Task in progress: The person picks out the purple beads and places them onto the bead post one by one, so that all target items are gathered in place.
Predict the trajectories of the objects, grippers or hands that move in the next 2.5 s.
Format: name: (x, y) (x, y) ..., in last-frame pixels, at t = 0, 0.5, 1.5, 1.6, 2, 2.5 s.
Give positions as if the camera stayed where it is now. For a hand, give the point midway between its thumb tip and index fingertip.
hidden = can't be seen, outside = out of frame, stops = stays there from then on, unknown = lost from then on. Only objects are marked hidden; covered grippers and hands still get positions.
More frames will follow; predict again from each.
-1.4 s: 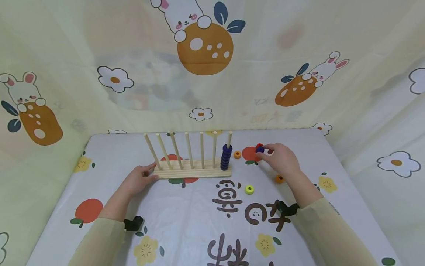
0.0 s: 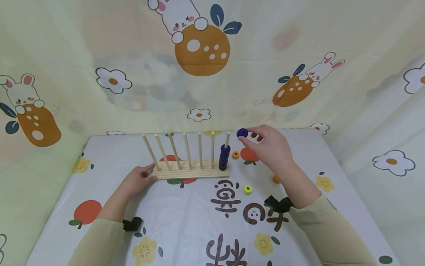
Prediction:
purple bead: (242, 133) (234, 130) (229, 132) (229, 132) (226, 144) (226, 144)
right hand: (249, 135) (242, 132) (235, 134) stops

